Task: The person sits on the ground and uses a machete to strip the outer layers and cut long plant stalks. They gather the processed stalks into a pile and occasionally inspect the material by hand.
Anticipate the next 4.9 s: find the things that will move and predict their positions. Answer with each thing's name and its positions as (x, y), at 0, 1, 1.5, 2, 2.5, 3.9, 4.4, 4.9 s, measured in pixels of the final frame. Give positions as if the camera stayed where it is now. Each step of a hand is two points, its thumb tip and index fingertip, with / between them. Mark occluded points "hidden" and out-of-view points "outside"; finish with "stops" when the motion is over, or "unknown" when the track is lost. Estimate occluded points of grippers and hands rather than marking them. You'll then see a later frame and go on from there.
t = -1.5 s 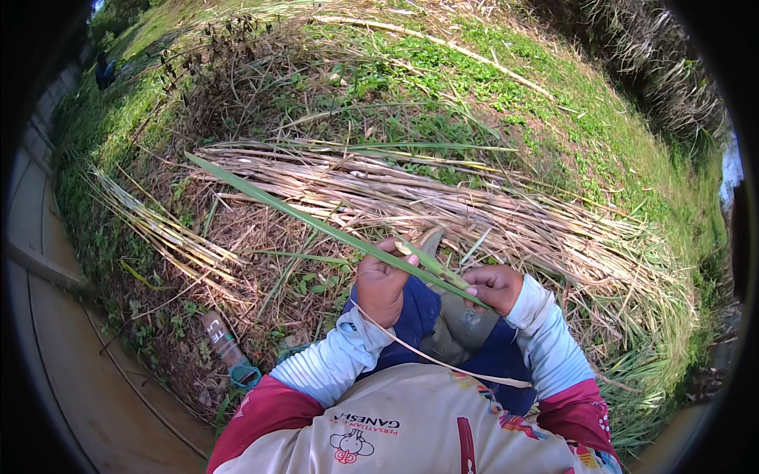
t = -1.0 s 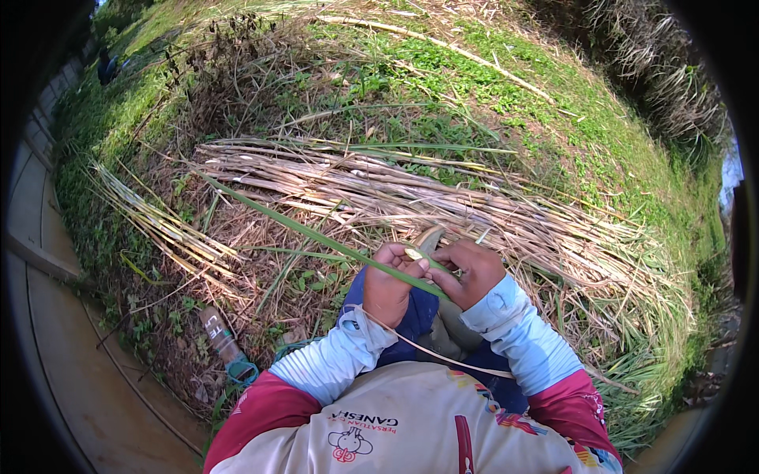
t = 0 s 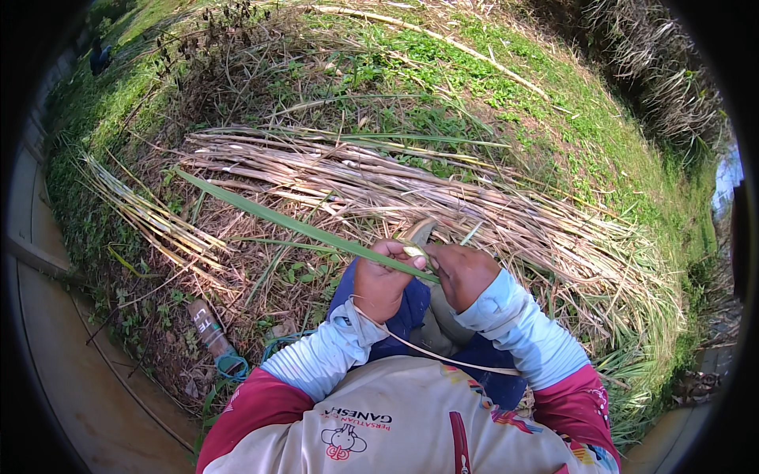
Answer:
long pale green cane stalk: (425, 261) (460, 282) (471, 285) (497, 295) (515, 291) (498, 287) (487, 290) (488, 294)
long green leaf blade: (318, 235) (346, 228) (384, 235) (344, 214) (396, 225) (384, 230) (371, 231) (367, 230)
left hand: (422, 261)/(407, 250) (433, 263)/(426, 241) (450, 269)/(448, 244) (467, 275)/(471, 268) (469, 259)/(473, 253) (462, 263)/(468, 254) (459, 270)/(456, 253) (453, 269)/(453, 254)
right hand: (439, 269)/(428, 251) (441, 263)/(427, 243) (461, 266)/(451, 253) (481, 276)/(482, 267) (532, 252)/(528, 250) (483, 284)/(486, 262) (474, 275)/(468, 266) (480, 266)/(474, 259)

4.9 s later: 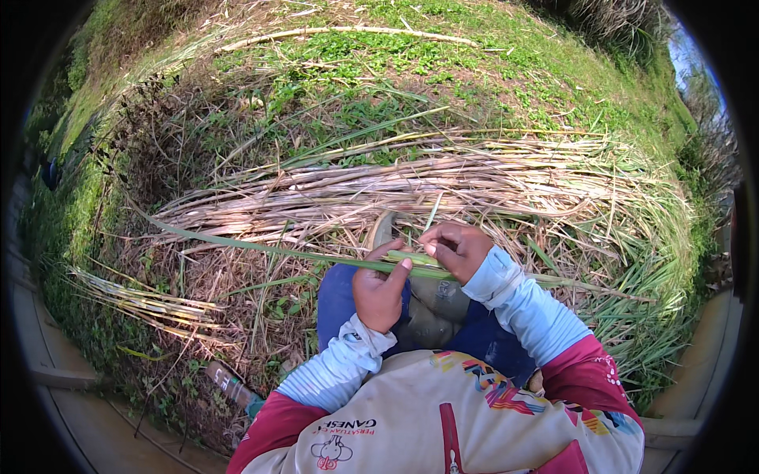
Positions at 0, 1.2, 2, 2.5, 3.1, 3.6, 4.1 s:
long pale green cane stalk: (451, 271) (464, 267) (543, 278) (523, 274) (514, 281) (554, 285) (568, 297)
long green leaf blade: (308, 255) (332, 259) (392, 256) (431, 214) (655, 210) hidden hidden
left hand: (405, 260)/(401, 245) (403, 256)/(398, 246) (406, 261)/(401, 248) (373, 236)/(369, 235) (317, 224)/(313, 230) (421, 256)/(415, 258) (487, 300)/(491, 292)
right hand: (430, 247)/(424, 242) (456, 232)/(444, 204) (482, 279)/(484, 260) (536, 274)/(540, 268) (614, 256)/(604, 260) (572, 364)/(584, 362) (535, 364)/(545, 369)

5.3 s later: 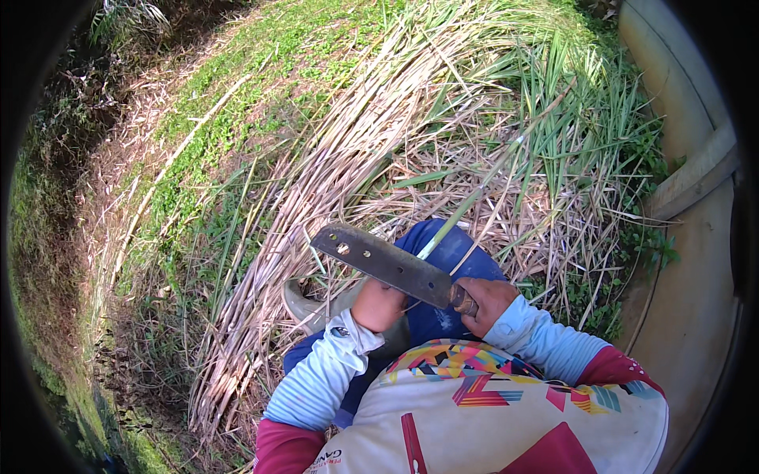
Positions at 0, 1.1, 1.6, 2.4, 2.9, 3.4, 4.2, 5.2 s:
long pale green cane stalk: (477, 193) (484, 151) (491, 147) (485, 159) (487, 156) (490, 157) (517, 160) (501, 155)
machete with wooden handle: (401, 271) (423, 225) (442, 211) (433, 219) (450, 209) (511, 163) (515, 166) (498, 168)
left hand: (408, 278)/(417, 281) (407, 237)/(407, 221) (404, 240)/(399, 226) (397, 243)/(392, 240) (398, 233)/(393, 234) (404, 237)/(403, 249) (439, 242)/(445, 235) (412, 219)/(418, 233)
right hand: (466, 311)/(461, 288) (483, 268)/(471, 235) (493, 261)/(481, 230) (473, 268)/(469, 243) (479, 266)/(475, 236) (509, 232)/(516, 207) (452, 239)/(463, 226) (483, 256)/(495, 235)

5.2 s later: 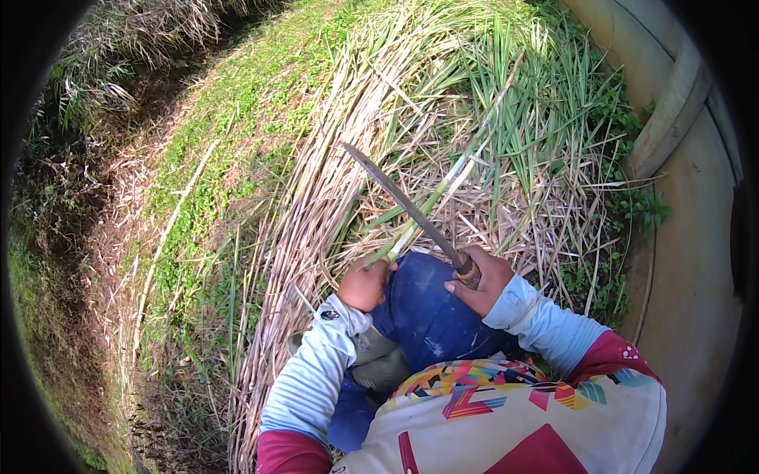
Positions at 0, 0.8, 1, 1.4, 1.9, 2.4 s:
long pale green cane stalk: (454, 174) (439, 178) (437, 173) (438, 166) (437, 166) (455, 171)
machete with wooden handle: (417, 216) (386, 272) (419, 277) (453, 264) (458, 253) (433, 251)
left hand: (382, 261)/(391, 273) (372, 253)/(391, 258) (360, 248)/(380, 246) (360, 248)/(382, 240) (360, 249)/(382, 242) (384, 266)/(397, 262)
right hand: (452, 284)/(462, 260) (452, 307)/(450, 284) (486, 296)/(480, 276) (516, 280)/(512, 262) (518, 277)/(515, 256) (497, 282)/(491, 258)

